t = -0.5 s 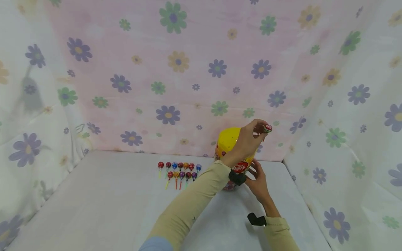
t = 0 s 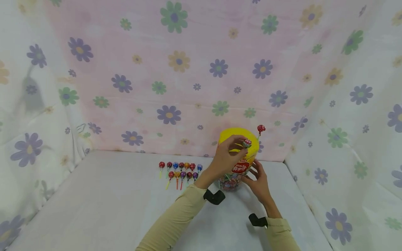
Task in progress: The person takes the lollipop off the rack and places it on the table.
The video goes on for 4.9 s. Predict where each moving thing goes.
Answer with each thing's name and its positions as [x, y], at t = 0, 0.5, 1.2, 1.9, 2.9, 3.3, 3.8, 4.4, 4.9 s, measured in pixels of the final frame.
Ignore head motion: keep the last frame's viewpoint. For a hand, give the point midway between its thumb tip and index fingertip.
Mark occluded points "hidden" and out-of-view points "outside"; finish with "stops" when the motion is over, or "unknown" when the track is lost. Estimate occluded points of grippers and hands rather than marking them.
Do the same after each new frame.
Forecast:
green and red lollipop: [246, 144] [198, 166] [164, 176] stops
red lollipop: [261, 129] [261, 129] [261, 129] [261, 129] [261, 129] [261, 129] [260, 129] [267, 120] [232, 144]
left hand: [243, 145] [195, 167] [159, 177] [159, 176] [224, 155] [250, 135] [259, 129] [264, 121] [230, 144]

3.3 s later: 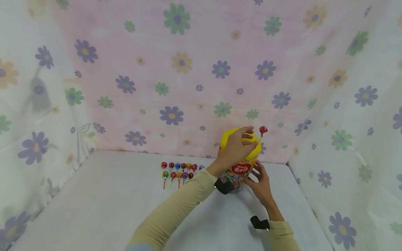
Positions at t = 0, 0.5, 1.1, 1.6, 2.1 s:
red lollipop: [263, 130] [262, 130] [268, 121] [233, 145] hidden
left hand: [252, 136] [261, 130] [266, 122] [231, 145] unknown

